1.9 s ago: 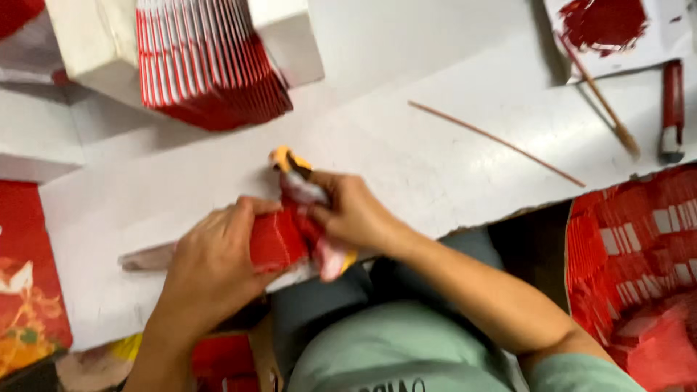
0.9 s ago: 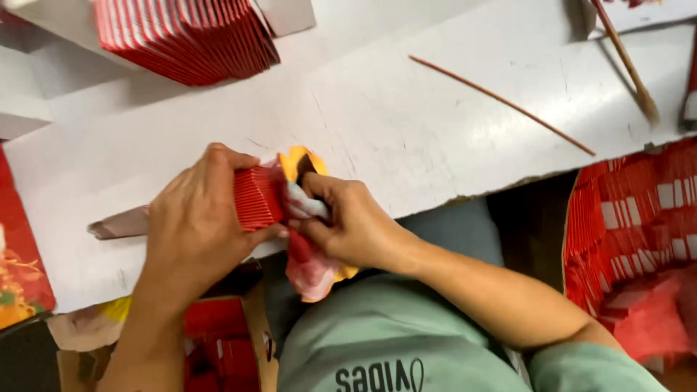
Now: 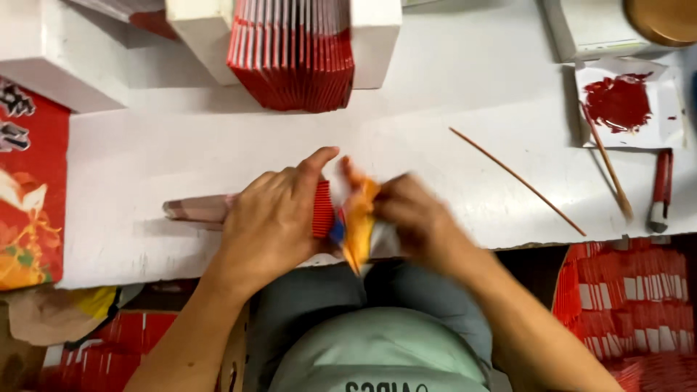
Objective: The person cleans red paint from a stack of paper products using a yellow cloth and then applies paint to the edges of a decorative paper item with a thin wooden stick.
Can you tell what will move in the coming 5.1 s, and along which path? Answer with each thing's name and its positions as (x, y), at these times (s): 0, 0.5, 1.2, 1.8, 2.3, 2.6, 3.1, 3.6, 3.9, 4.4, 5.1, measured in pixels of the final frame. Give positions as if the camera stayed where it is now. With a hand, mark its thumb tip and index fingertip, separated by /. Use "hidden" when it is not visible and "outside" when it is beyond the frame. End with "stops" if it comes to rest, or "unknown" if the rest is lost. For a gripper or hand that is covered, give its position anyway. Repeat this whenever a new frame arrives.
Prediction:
stack of red folded paper cartons: (278, 210) (281, 214) (282, 217) (279, 227) (283, 229) (284, 231) (275, 226) (274, 222) (276, 222) (280, 222) (280, 363)
yellow cloth with red stains: (355, 218) (393, 174) (379, 170) (357, 205) (337, 199) (339, 197) (368, 200) (383, 183) (337, 200) (356, 184) (405, 193)
left hand: (326, 236)/(327, 146) (337, 254)/(321, 132) (338, 267)/(321, 132) (337, 274)/(323, 142) (341, 270)/(321, 138) (342, 279)/(322, 141) (335, 281)/(316, 141) (339, 278)/(318, 137) (340, 267)/(312, 135) (338, 271)/(312, 139) outside/(274, 204)
right hand: (392, 236)/(366, 209) (420, 204)/(401, 172) (422, 198)/(388, 173) (392, 222)/(365, 210) (383, 208)/(339, 178) (345, 193)/(327, 170) (391, 176)/(371, 160) (398, 176)/(362, 152) (376, 222)/(341, 204) (392, 220)/(362, 191) (427, 231)/(414, 176)

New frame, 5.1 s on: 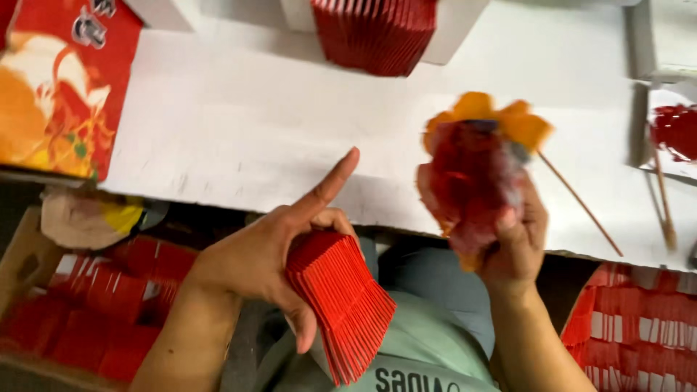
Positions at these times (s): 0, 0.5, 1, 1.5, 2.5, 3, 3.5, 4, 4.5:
stack of red folded paper cartons: (338, 305) (334, 333) (339, 328) (333, 325) (342, 335) (340, 318) (339, 312) (318, 276) (331, 167)
yellow cloth with red stains: (477, 174) (300, 251) (293, 249) (314, 244) (296, 259) (329, 235) (358, 230) (460, 187) (418, 209)
left hand: (293, 351)/(351, 153) (301, 335)/(324, 192) (309, 311)/(339, 210) (298, 320)/(316, 192) (320, 236)/(299, 181) (252, 270)/(292, 174) (240, 271)/(290, 176) (316, 215)/(244, 120) (439, 201)/(419, 98)
right hand: (498, 213)/(485, 161) (325, 270)/(314, 249) (318, 266)/(311, 241) (330, 260)/(325, 239) (312, 284)/(314, 253) (339, 260)/(343, 232) (363, 237)/(350, 215) (500, 181)/(465, 150) (388, 223)/(404, 157)

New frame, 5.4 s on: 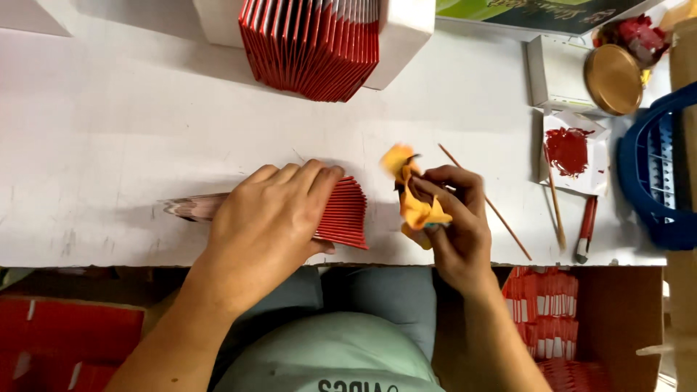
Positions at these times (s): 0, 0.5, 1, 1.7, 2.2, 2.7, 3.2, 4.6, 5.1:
stack of red folded paper cartons: (300, 211) (275, 198) (292, 215) (265, 218) (292, 237) (281, 227) (325, 318) (355, 268) (351, 259)
yellow cloth with red stains: (418, 198) (364, 217) (399, 225) (337, 250) (380, 194) (424, 231) (424, 231) (424, 231) (414, 187)
left hand: (320, 243)/(332, 171) (319, 234)/(326, 187) (311, 225)/(327, 193) (311, 230)/(317, 214) (300, 237)/(323, 205) (315, 258)/(322, 201) outside/(309, 260) (311, 294)/(388, 205) (319, 138)/(398, 202)
right hand: (415, 225)/(404, 186) (402, 245)/(403, 215) (441, 243)/(412, 221) (396, 235)/(381, 234) (384, 185)/(381, 178) (443, 178)/(455, 154) (325, 363)/(432, 251) (327, 329)/(428, 226) (451, 163)/(457, 138)

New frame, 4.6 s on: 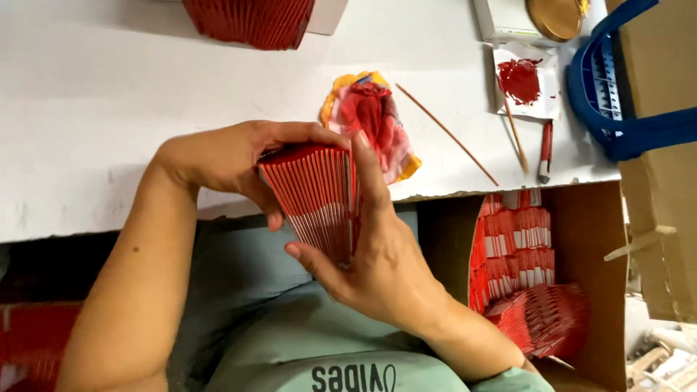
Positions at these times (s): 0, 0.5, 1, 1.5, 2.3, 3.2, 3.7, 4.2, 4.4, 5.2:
stack of red folded paper cartons: (316, 198) (309, 186) (324, 233) (328, 221) (333, 231) (323, 274) (308, 293) (273, 193) (294, 186) (324, 214)
yellow cloth with red stains: (370, 122) (375, 132) (316, 101) (347, 95) (289, 140) (244, 183) (248, 198) (380, 156) (372, 149) (384, 142)
thin wooden stick: (448, 133) (448, 133) (448, 133) (448, 133) (448, 133) (448, 133) (448, 133) (461, 117) (466, 148) (466, 148)
left hand: (277, 233)/(345, 141) (262, 67)/(353, 135) (305, 135)/(330, 147) (313, 144)/(338, 153) (307, 179)/(321, 160) (304, 171)/(319, 161) (296, 182)/(309, 164) (208, 97)/(242, 138) (255, 110)/(265, 140) (330, 196)/(317, 157)
right hand: (293, 256)/(375, 139) (409, 106)/(414, 82) (364, 129)/(345, 96) (351, 78)/(339, 89) (268, 123)/(281, 124) (288, 170)/(265, 143) (241, 203)/(235, 177) (462, 128)/(453, 116) (426, 146)/(421, 135) (296, 245)/(336, 181)

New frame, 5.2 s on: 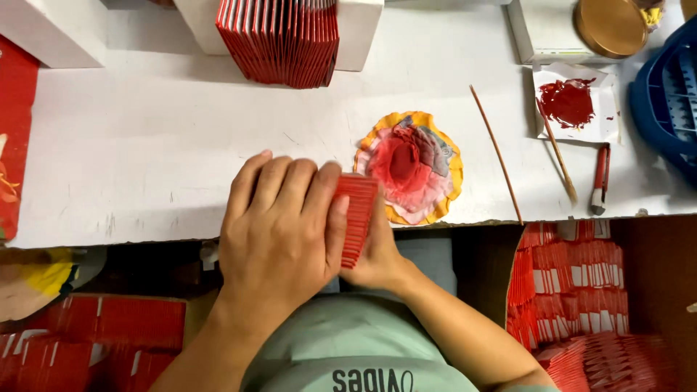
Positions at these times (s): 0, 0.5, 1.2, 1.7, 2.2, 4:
stack of red folded paper cartons: (344, 220) (323, 216) (382, 190) (366, 171) (371, 169) (384, 169)
left hand: (344, 201)/(332, 166) (367, 253)/(381, 188) (400, 387)/(425, 340) unknown
right hand: (322, 252)/(358, 190) (332, 242)/(341, 196) (366, 232)/(376, 188) (369, 215)/(369, 182) (364, 211)/(378, 158) (371, 202)/(386, 171)

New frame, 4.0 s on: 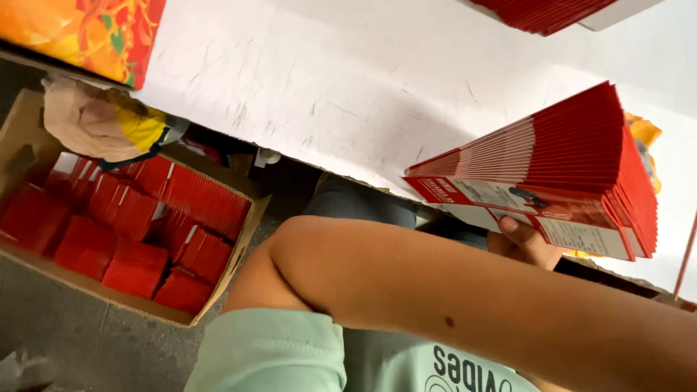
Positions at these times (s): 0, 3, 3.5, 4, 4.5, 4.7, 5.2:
stack of red folded paper cartons: (550, 180) (503, 159) (487, 179) (500, 176) (486, 174) (469, 205) (392, 180)
right hand: (514, 209)/(548, 182) (490, 199)/(518, 158) (484, 214)/(525, 159) (507, 227)/(560, 150) (471, 223)/(499, 163) (463, 246)/(532, 173) (420, 221)/(420, 140)

